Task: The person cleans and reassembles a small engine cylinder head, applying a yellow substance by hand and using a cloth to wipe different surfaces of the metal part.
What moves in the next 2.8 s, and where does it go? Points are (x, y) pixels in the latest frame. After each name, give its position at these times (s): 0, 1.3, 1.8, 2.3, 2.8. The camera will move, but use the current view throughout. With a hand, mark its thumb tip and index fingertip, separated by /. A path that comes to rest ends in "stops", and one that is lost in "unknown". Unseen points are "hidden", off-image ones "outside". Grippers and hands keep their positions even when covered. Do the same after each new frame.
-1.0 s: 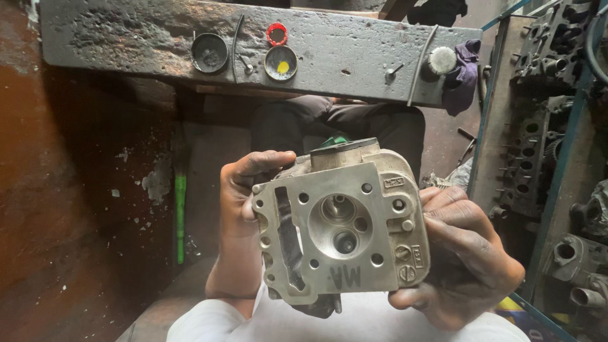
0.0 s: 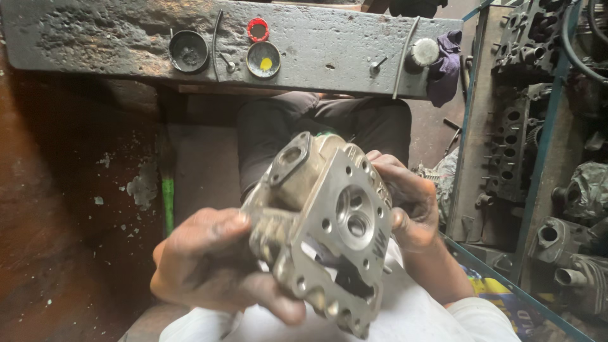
silver engine cylinder head: (328, 231) (322, 77) (314, 77) (305, 85) (306, 86)
left hand: (279, 310)/(235, 212) (298, 102)/(291, 95) (294, 101)/(292, 101) (304, 103)/(304, 102) (307, 103)/(307, 103)
right hand: (398, 225)/(369, 166) (337, 107)/(352, 82) (325, 84)/(319, 59) (251, 26)/(246, 34) (254, 26)/(247, 33)

